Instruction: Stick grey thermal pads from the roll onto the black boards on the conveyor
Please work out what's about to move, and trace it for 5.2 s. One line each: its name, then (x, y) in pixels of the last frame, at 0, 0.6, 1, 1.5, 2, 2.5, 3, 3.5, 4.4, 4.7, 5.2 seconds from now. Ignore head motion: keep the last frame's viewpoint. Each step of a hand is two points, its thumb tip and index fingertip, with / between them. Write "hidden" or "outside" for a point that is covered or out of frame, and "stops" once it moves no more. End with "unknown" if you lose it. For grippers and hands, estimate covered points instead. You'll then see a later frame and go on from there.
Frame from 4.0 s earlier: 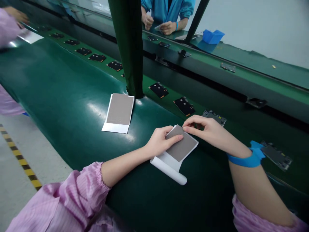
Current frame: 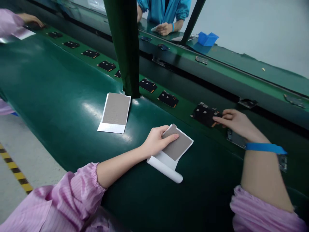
grey thermal pad sheet with rolled white backing: (171, 151) (171, 151) (172, 151) (171, 151) (171, 144) (172, 144) (172, 145) stops
black circuit board: hidden (195, 115) (232, 138) stops
left hand: (179, 135)/(176, 136) (179, 135)/(176, 136) (179, 135)/(173, 138) (179, 134)/(176, 137) (174, 129)/(176, 131) (174, 129)/(174, 130) (174, 133)/(175, 131) stops

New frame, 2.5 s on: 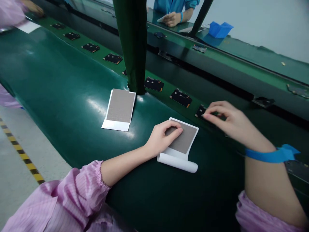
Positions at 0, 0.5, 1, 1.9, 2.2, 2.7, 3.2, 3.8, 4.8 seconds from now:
black circuit board: (204, 113) (204, 113) (204, 113) (204, 113) (204, 113) hidden hidden (298, 165) hidden
left hand: (182, 129)/(182, 130) (182, 133)/(182, 131) (182, 133)/(182, 131) (181, 134)/(182, 132) (181, 133)/(182, 132) (181, 135)/(183, 133) (181, 136)/(186, 134) (182, 136)/(188, 134) (186, 135)/(181, 123)
right hand: (205, 116)/(205, 118) (224, 120)/(224, 123) (229, 123)/(234, 124) (242, 132)/(245, 135) (247, 137)/(252, 136) unknown

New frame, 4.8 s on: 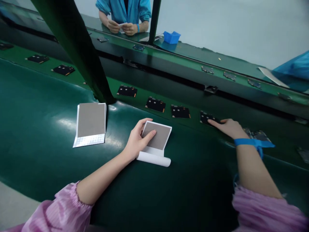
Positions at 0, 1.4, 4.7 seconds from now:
grey thermal pad sheet with rolled white backing: (154, 142) (155, 150) (158, 150)
left hand: (155, 131)/(151, 122) (159, 140)/(156, 137) (162, 136)/(157, 137)
right hand: (209, 118)/(219, 122) (166, 136)/(167, 139) unknown

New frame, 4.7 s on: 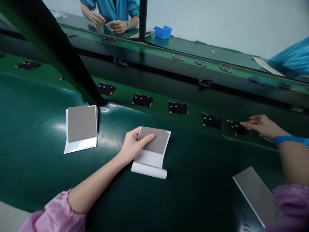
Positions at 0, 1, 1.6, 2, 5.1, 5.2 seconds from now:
black circuit board: (142, 100) (142, 100) (142, 100) (142, 100) (251, 123) (251, 124)

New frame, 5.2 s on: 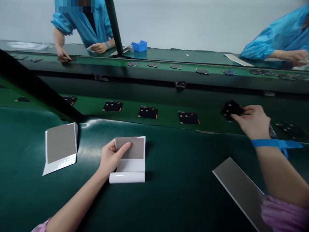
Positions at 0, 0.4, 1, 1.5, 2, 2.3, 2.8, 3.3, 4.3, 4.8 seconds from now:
grey thermal pad sheet with rolled white backing: (129, 158) (130, 163) (132, 166) (133, 166) (133, 166) (133, 167) (131, 168) (134, 168) (130, 169) (133, 168)
black circuit board: (220, 116) (196, 125) (196, 125) (196, 125) (196, 125) (196, 125) (196, 125) hidden hidden hidden
left hand: (130, 144)/(126, 145) (131, 147)/(129, 150) (134, 149)/(134, 150) (136, 149)/(135, 152) (136, 150)/(136, 152) (136, 150)/(137, 150) (137, 151)/(137, 152) (137, 151)/(138, 152) stops

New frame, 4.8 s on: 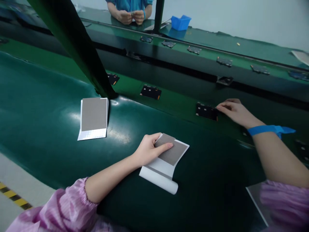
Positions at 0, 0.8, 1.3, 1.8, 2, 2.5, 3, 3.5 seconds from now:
left hand: (172, 144)/(171, 143) (173, 145)/(171, 143) (172, 144)/(169, 145) (171, 143)/(170, 142) (172, 142)/(169, 143) (170, 140)/(169, 139) (168, 138)/(165, 139) (168, 140)/(165, 142)

